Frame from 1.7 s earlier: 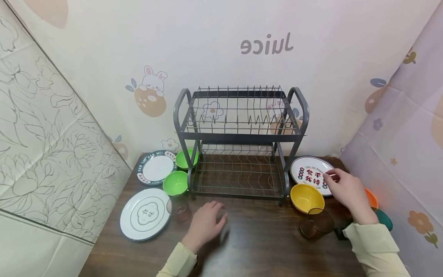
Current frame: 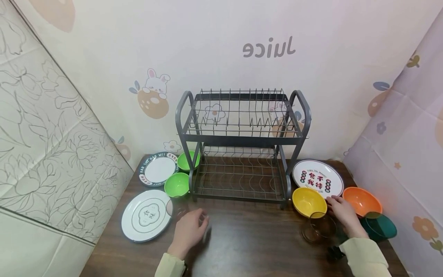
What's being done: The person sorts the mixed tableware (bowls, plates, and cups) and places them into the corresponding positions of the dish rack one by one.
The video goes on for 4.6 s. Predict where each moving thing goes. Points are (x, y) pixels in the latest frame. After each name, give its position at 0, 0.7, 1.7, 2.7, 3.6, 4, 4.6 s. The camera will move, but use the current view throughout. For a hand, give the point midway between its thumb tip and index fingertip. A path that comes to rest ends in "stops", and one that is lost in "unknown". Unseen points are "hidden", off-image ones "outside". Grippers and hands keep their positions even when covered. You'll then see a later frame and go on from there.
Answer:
white plate with red Chinese characters: (318, 179) (318, 179) (322, 180) (327, 176) (336, 185) (329, 201) (295, 211)
left hand: (213, 219) (223, 224) (235, 238) (211, 223) (220, 224) (236, 232) (237, 219)
right hand: (341, 197) (341, 197) (346, 192) (356, 194) (379, 201) (377, 216) (338, 220)

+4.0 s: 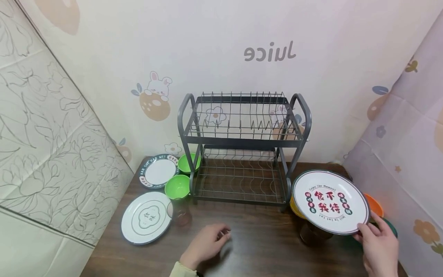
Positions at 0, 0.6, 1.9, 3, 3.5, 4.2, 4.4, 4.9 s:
white plate with red Chinese characters: (330, 202) (297, 214) (240, 222) (226, 211) (220, 198) (201, 177) (192, 166) (173, 142)
left hand: (237, 234) (238, 221) (220, 209) (210, 195) (203, 183) (179, 165) (168, 159) (147, 140)
right hand: (377, 218) (339, 222) (275, 226) (262, 220) (261, 213) (289, 208) (295, 208) (294, 208)

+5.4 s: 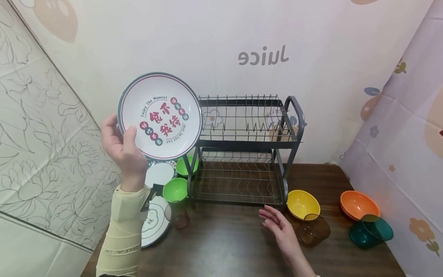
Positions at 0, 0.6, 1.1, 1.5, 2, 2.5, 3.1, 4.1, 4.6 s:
white plate with red Chinese characters: (160, 117) (165, 98) (172, 89) (175, 86) (179, 88) (183, 92) (189, 96) stops
left hand: (133, 119) (141, 101) (151, 88) (159, 85) (168, 86) (174, 87) (181, 90) (185, 92) (186, 101)
right hand: (273, 213) (262, 218) (279, 213) (297, 209) (315, 207) (322, 208) (298, 215) (275, 225) (277, 221)

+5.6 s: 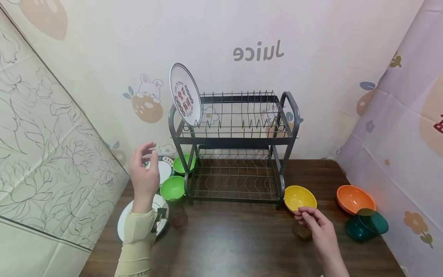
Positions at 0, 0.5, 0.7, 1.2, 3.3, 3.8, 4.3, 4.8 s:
white plate with dark flower outline and blue rim: (143, 220) (143, 220) (143, 220) (143, 220) hidden hidden (134, 212) (155, 210)
left hand: (159, 148) (135, 185) (130, 198) (120, 220) unknown
right hand: (309, 209) (319, 210) (319, 211) (311, 213) (314, 214) (325, 212) (320, 213) (311, 214)

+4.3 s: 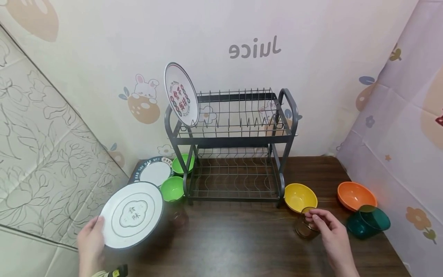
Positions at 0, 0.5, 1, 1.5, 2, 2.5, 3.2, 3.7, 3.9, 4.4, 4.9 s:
white plate with dark flower outline and blue rim: (132, 215) (153, 212) (177, 212) (198, 215) (221, 220) (234, 222) (243, 221) (248, 219) (250, 217) (258, 207) (264, 200)
left hand: (102, 216) (125, 206) (151, 200) (175, 202) (198, 203) (212, 206) (221, 207) (217, 205) (211, 206) (189, 207) (196, 209)
right hand: (321, 211) (311, 212) (296, 213) (285, 216) (277, 217) (273, 212) (278, 213) (285, 213) (288, 211) (297, 201) (302, 192)

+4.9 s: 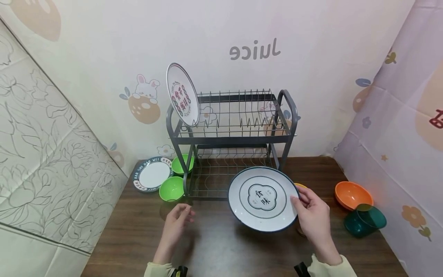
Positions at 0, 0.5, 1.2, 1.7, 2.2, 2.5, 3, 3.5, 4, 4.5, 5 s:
white plate with dark flower outline and blue rim: (264, 199) (260, 196) (248, 160) (245, 135) (233, 98) (220, 90) (214, 86) (205, 89) (201, 92) (200, 93) (195, 94)
left hand: (197, 208) (214, 214) (221, 217) (204, 212) (198, 213) (204, 214) (224, 220) (240, 226) (236, 224) (216, 215) (197, 209)
right hand: (301, 191) (292, 181) (276, 150) (279, 126) (262, 86) (244, 77) (231, 70) (210, 81) (201, 92) (197, 97) (193, 102)

